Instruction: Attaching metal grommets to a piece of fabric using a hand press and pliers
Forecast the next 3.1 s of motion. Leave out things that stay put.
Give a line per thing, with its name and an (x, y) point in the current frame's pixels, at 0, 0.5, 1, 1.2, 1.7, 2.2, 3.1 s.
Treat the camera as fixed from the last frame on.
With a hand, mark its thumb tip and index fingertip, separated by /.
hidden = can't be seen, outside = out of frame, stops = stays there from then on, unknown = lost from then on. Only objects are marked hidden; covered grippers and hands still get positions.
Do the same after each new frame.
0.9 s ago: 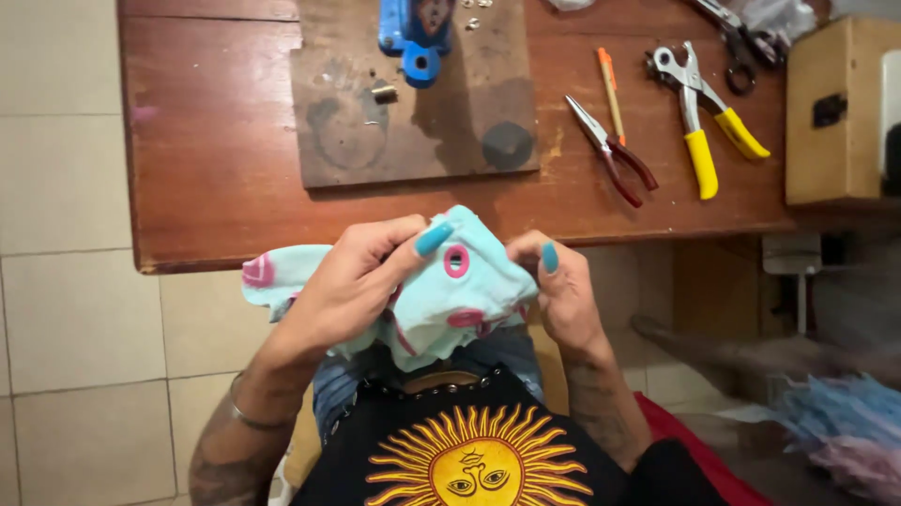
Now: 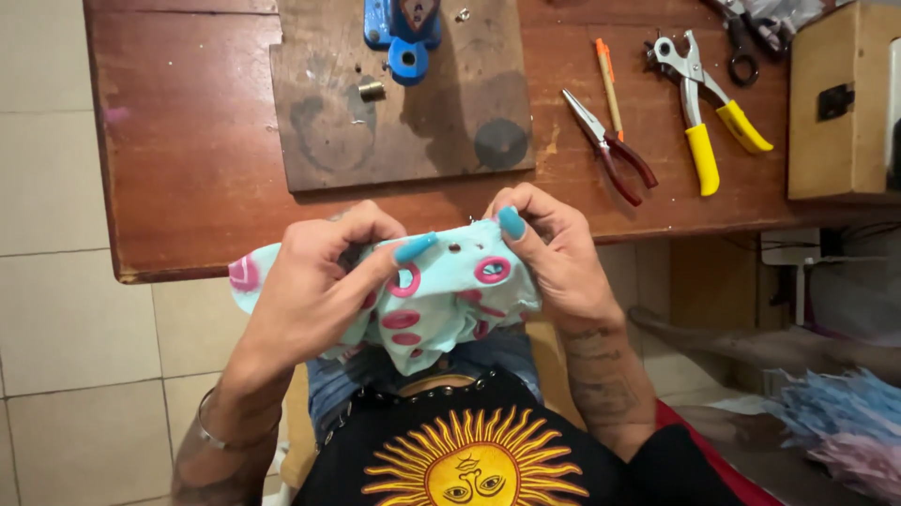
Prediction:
light blue fabric with pink print: (429, 292) (430, 291) (433, 289) (432, 296) (445, 291) (438, 283) (412, 268)
left hand: (413, 252)/(412, 266) (450, 292)/(448, 255) (471, 282)/(452, 251) (491, 283)/(470, 269) (502, 270)/(484, 276) (488, 262)/(490, 267) (448, 241)/(460, 236)
right hand: (503, 216)/(494, 224) (507, 226)/(498, 233) (511, 227)/(516, 227) (513, 233)/(520, 229) (514, 224)/(525, 224) (491, 222)/(501, 224) (466, 208)/(480, 211)

